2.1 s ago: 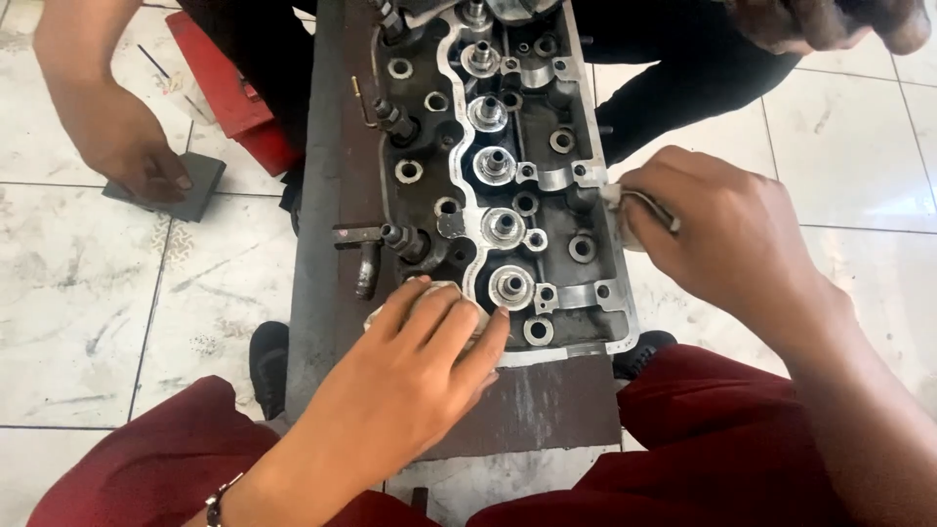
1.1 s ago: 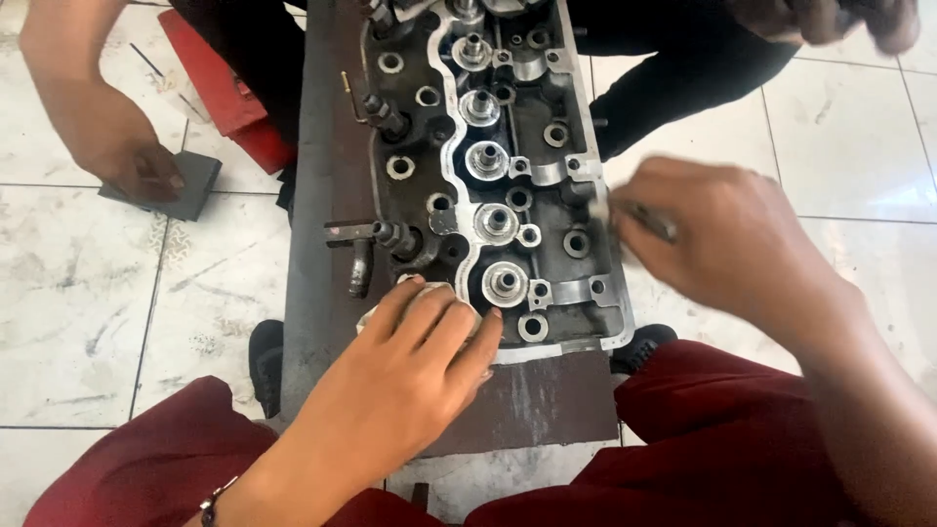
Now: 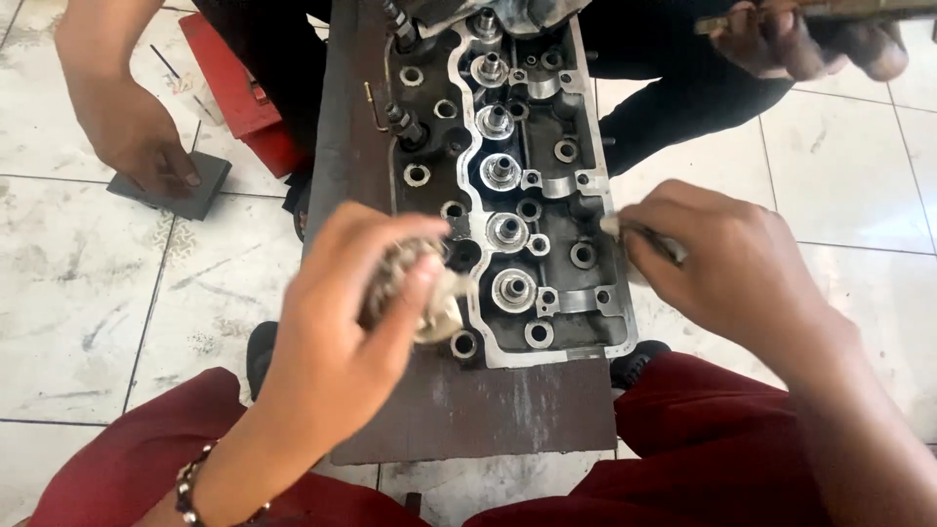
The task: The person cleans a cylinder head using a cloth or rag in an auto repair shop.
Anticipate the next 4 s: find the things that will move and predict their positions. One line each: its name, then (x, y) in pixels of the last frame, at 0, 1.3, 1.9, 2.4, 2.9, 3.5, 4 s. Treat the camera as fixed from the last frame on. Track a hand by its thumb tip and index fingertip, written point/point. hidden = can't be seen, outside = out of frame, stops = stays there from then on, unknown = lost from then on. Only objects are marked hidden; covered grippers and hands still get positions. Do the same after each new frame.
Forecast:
crumpled stringy off-white rag: (416, 290) (418, 214) (419, 221) (425, 226) (423, 232) stops
small folded gray-white cloth: (641, 234) (628, 225) (625, 228) (635, 249) (631, 216) (632, 210) (635, 201)
left hand: (435, 279)/(444, 240) (421, 187)/(433, 169) (427, 200)/(437, 180) (433, 209)/(443, 190) (435, 215)/(446, 198) (440, 227)/(451, 208) (445, 231)/(456, 211)
right hand: (628, 240)/(624, 224) (623, 231)/(621, 215) (621, 239)/(618, 223) (629, 255)/(623, 234) (625, 221)/(619, 205) (628, 210)/(622, 202) (630, 196)/(620, 182)

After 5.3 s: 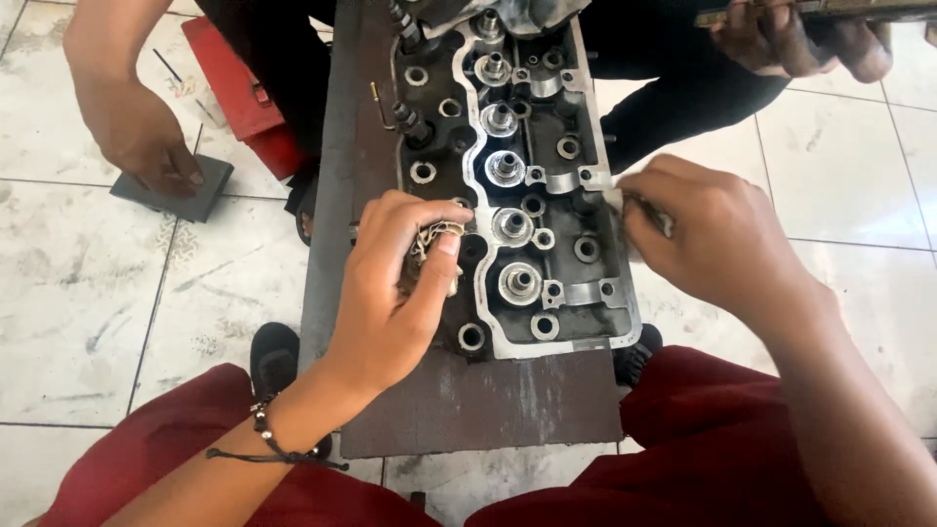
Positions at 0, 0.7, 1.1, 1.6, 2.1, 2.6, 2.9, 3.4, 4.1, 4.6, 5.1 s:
small folded gray-white cloth: (638, 209) (643, 251) (637, 220) (638, 229) (644, 245) (649, 261) (638, 243) (644, 244) (641, 220) (652, 241) (645, 230)
right hand: (629, 208)/(625, 197) (641, 246)/(642, 244) (632, 220)/(631, 212) (636, 230)/(630, 219) (641, 241)/(637, 230) (645, 250)/(636, 236) (636, 242)/(632, 227) (642, 244)/(636, 234) (633, 216)/(627, 209) (639, 230)/(633, 226) (638, 234)/(634, 226)

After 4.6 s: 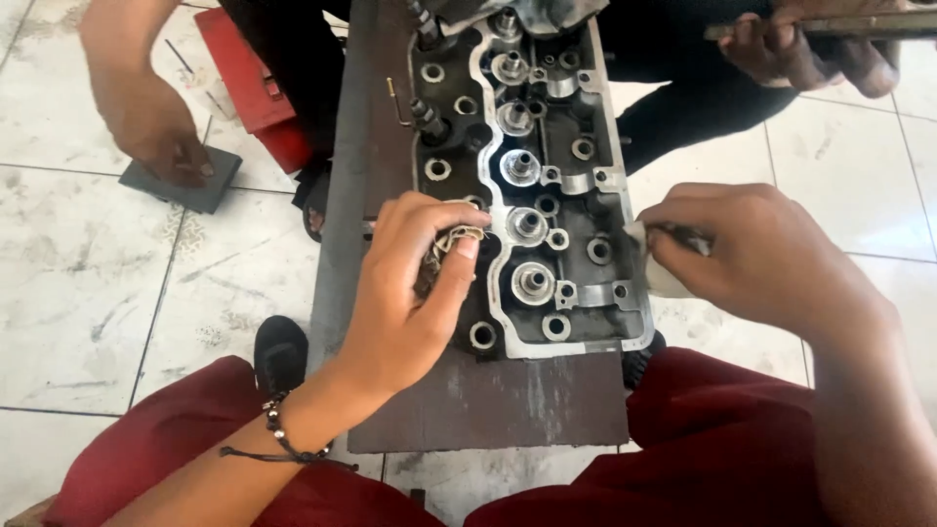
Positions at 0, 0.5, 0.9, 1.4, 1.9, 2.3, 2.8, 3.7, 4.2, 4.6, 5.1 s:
crumpled stringy off-white rag: (451, 246) (449, 247) (453, 245) (450, 245) (452, 248) (460, 244) (503, 266) (494, 296) (494, 286) (484, 282) (491, 280)
small folded gray-white cloth: (662, 243) (656, 232) (662, 230) (657, 235) (664, 260) (668, 259) (650, 240) (661, 266) (665, 293) (650, 279) (652, 276)
left hand: (470, 244)/(481, 226) (469, 245)/(479, 227) (471, 244)/(481, 226) (469, 244)/(480, 227) (474, 245)/(482, 226) (481, 245)/(486, 222) (509, 278)/(510, 246) (511, 304)/(505, 276) (514, 301)/(499, 271) (503, 282)/(488, 251) (496, 292)/(491, 263)
right hand: (650, 232)/(644, 228) (648, 236)/(645, 228) (650, 236)/(643, 231) (647, 240)/(641, 231) (649, 264)/(639, 247) (650, 260)/(645, 240) (648, 248)/(645, 231) (653, 275)/(662, 239) (658, 296)/(643, 278) (652, 289)/(629, 280) (658, 283)/(634, 275)

